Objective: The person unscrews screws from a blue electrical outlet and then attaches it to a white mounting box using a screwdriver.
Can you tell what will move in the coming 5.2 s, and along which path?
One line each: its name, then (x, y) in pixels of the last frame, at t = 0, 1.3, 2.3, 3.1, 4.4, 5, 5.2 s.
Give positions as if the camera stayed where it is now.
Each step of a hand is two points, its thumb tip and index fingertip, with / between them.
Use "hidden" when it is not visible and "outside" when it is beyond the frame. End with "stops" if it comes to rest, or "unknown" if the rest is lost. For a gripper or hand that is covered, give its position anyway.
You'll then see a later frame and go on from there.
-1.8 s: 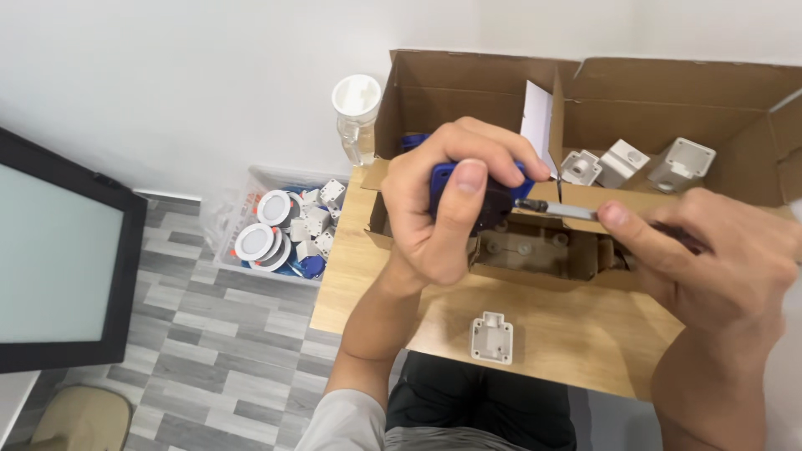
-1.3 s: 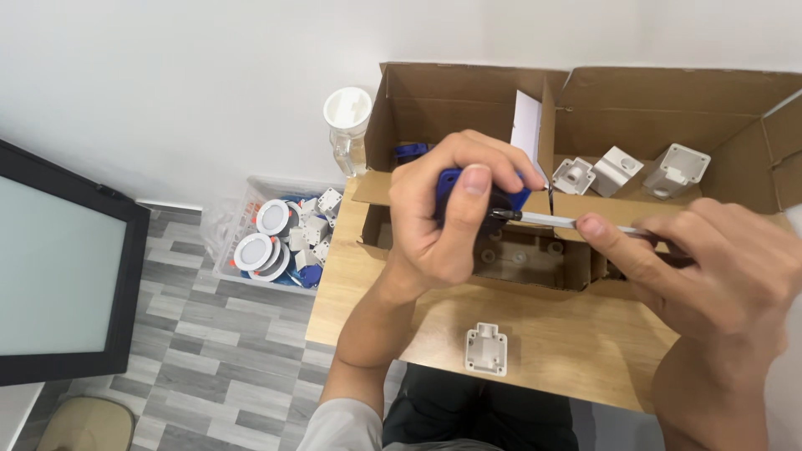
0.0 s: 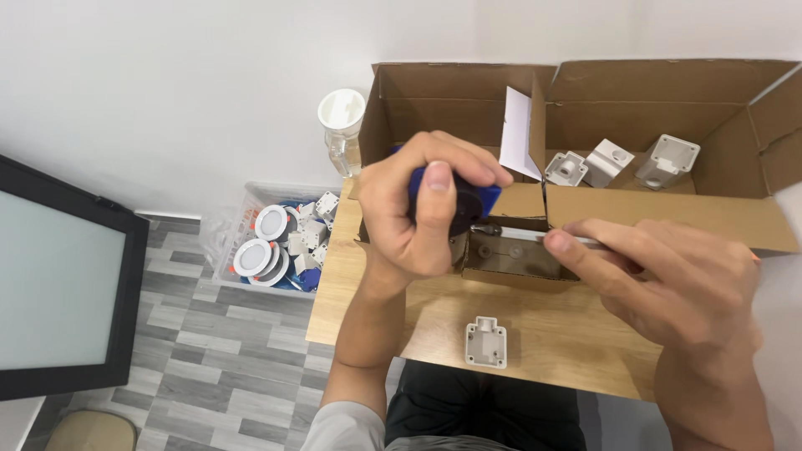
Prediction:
blue electrical outlet with flip lid: (459, 198) (456, 188) (449, 251) (465, 199) (439, 115) (538, 160) (558, 170)
screwdriver with orange-tipped handle: (601, 247) (562, 249) (533, 294) (590, 252) (685, 225) (706, 233) (688, 220)
left hand: (443, 162)/(485, 179) (444, 154)/(486, 175) (449, 238)/(487, 254) (452, 157)/(494, 180) (414, 138)/(438, 81) (570, 203)/(534, 119) (570, 200)/(563, 125)
right hand: (591, 222)/(549, 239) (538, 248)/(514, 227) (518, 292)/(484, 279) (608, 232)/(526, 238) (680, 215)/(662, 183) (684, 214)/(669, 186) (675, 207)/(663, 180)

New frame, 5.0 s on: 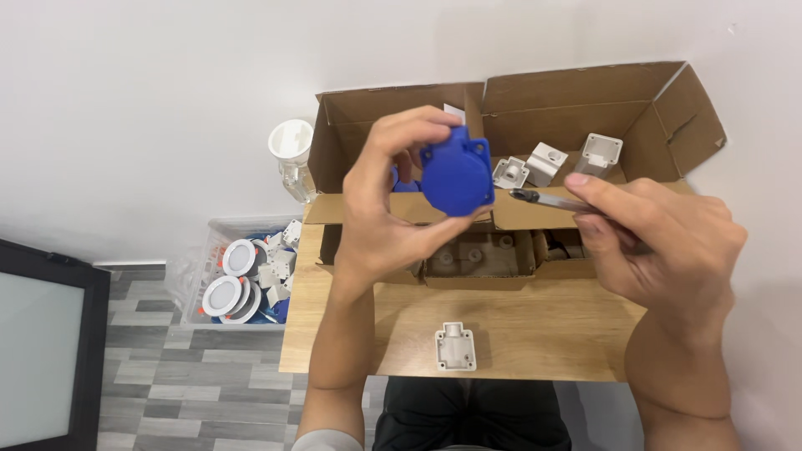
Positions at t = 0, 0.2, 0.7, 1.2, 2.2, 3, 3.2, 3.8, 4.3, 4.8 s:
blue electrical outlet with flip lid: (456, 172) (477, 178) (488, 183) (481, 195) (503, 217) (497, 209) (495, 213) (490, 209) stops
screwdriver with orange-tipped handle: (614, 219) (598, 210) (583, 220) (582, 241) (616, 236) (611, 187) (612, 195) (573, 248) (550, 262) (551, 262)
left hand: (492, 206)/(444, 136) (495, 203)/(471, 139) (489, 217)/(490, 156) (512, 227)/(519, 143) (463, 177)/(544, 176) (460, 168)/(537, 158) (455, 171)/(535, 163) (461, 171)/(529, 163) (465, 178)/(522, 152) (470, 186)/(524, 155)
right hand: (593, 204)/(578, 181) (585, 200)/(573, 177) (560, 194)/(545, 176) (507, 251)/(545, 173) (550, 254)/(532, 190) (582, 182)/(576, 221) (583, 190)/(534, 204) (514, 255)/(520, 189) (479, 234)/(503, 199) (480, 230)/(506, 200)

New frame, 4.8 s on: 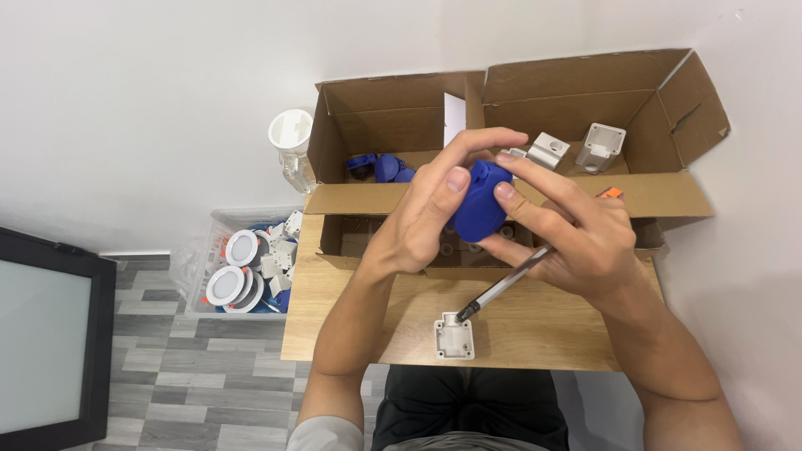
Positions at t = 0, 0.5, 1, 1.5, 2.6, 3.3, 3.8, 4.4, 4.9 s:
blue electrical outlet with flip lid: (481, 200) (483, 194) (476, 179) (496, 188) (499, 176) (495, 183) (490, 175) (497, 178) (486, 179)
screwdriver with orange-tipped handle: (546, 251) (546, 248) (570, 236) (582, 224) (587, 224) (585, 220) (585, 222) (589, 218) (583, 229)
left hand: (463, 173)/(520, 142) (469, 181)/(515, 137) (491, 206)/(492, 124) (516, 222)/(499, 143) (506, 216)/(492, 128) (501, 207)/(501, 155) (491, 197)/(492, 136) (482, 194)/(500, 171) (488, 195)/(496, 146)
right hand: (476, 219)/(503, 188) (480, 211)/(503, 183) (510, 232)/(523, 174) (527, 199)/(532, 165) (535, 193)/(544, 157) (536, 192)/(539, 155) (526, 195)/(536, 157) (528, 194)/(536, 152) (517, 201)/(523, 175)

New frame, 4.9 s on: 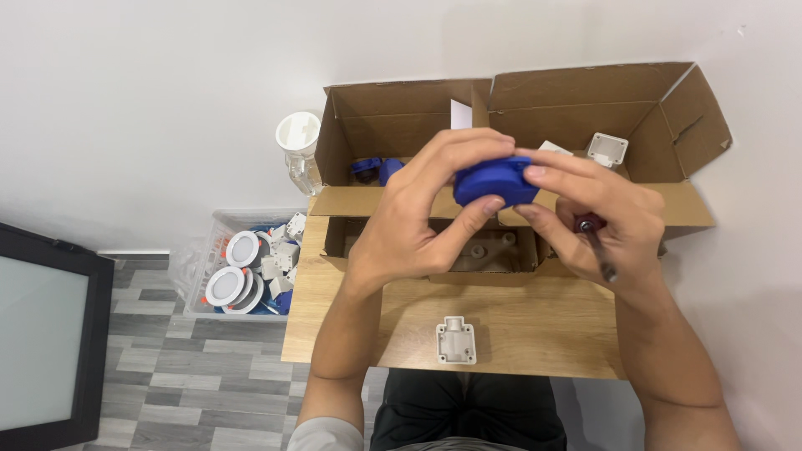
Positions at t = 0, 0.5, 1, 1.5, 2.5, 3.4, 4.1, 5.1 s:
blue electrical outlet with flip lid: (496, 182) (507, 183) (499, 183) (401, 142) hidden hidden hidden hidden
screwdriver with orange-tipped handle: (590, 233) (592, 226) (589, 236) (517, 277) (501, 305) (589, 267) (596, 286) (611, 281)
white mounting box: (456, 342) (456, 342) (456, 342) (456, 342) (464, 314) (542, 230) (537, 251) (554, 223)
left hand: (498, 197)/(508, 149) (482, 198)/(516, 204) (509, 210)/(506, 149) (445, 151)/(389, 138) (408, 159)/(403, 131) (513, 227)/(543, 164) (489, 232)/(546, 180) (493, 234)/(526, 178)
right hand: (525, 204)/(532, 179) (548, 194)/(540, 162) (536, 197)/(536, 190) (479, 289)/(466, 263) (483, 335)/(459, 306) (519, 260)/(549, 200) (509, 276)/(552, 200) (529, 274)/(582, 197)

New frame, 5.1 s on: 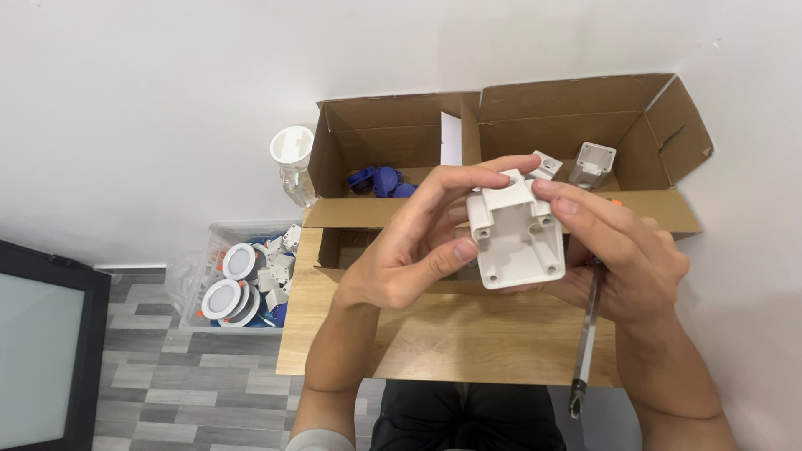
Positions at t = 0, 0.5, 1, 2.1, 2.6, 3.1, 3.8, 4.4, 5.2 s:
screwdriver with orange-tipped handle: (594, 288) (599, 294) (582, 297) (558, 300) (563, 304) (561, 307) (557, 302) stops
white mounting box: (515, 233) (515, 240) (513, 242) (503, 241) (503, 241) (501, 242) (499, 238) stops
left hand: (475, 244)/(506, 189) (480, 254)/(499, 202) (496, 265)/(495, 206) (502, 272)/(504, 207) (499, 271)/(504, 207) (498, 270)/(502, 205) (495, 267)/(498, 205) (495, 267)/(499, 204) (497, 260)/(499, 201)
right hand: (516, 282)/(564, 206) (531, 273)/(557, 227) (530, 247)/(527, 240) (551, 246)/(517, 255) (550, 249)/(517, 257) (530, 243)/(511, 250) (547, 244)/(512, 247) (545, 243)/(510, 244) (539, 241)/(510, 245)

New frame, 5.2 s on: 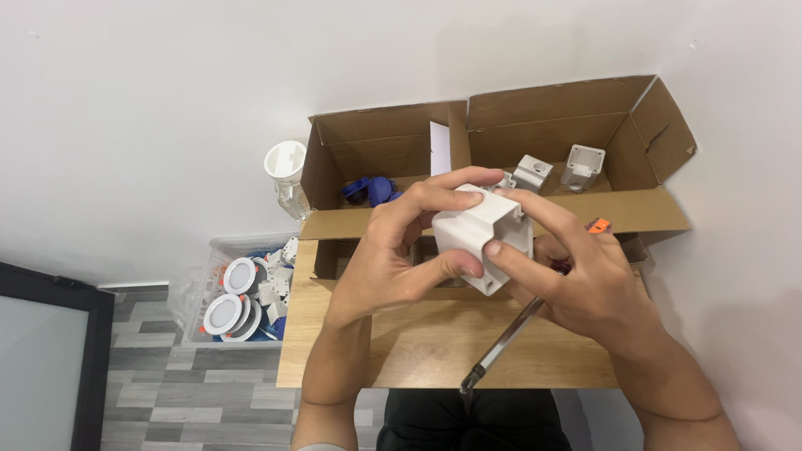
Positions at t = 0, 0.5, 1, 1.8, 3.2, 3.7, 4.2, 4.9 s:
screwdriver with orange-tipped handle: (541, 299) (537, 295) (537, 296) (532, 301) (558, 302) stops
left hand: (479, 264)/(478, 207) (480, 261)/(475, 202) (477, 259)/(473, 205) (474, 269)/(469, 208) (468, 283)/(462, 219) stops
right hand: (526, 244)/(496, 249) (517, 242)/(493, 242) (524, 240)/(489, 245) (514, 241)/(488, 252) (498, 268)/(529, 242) (496, 268)/(527, 240) (502, 259)/(527, 240) (496, 266)/(526, 234)

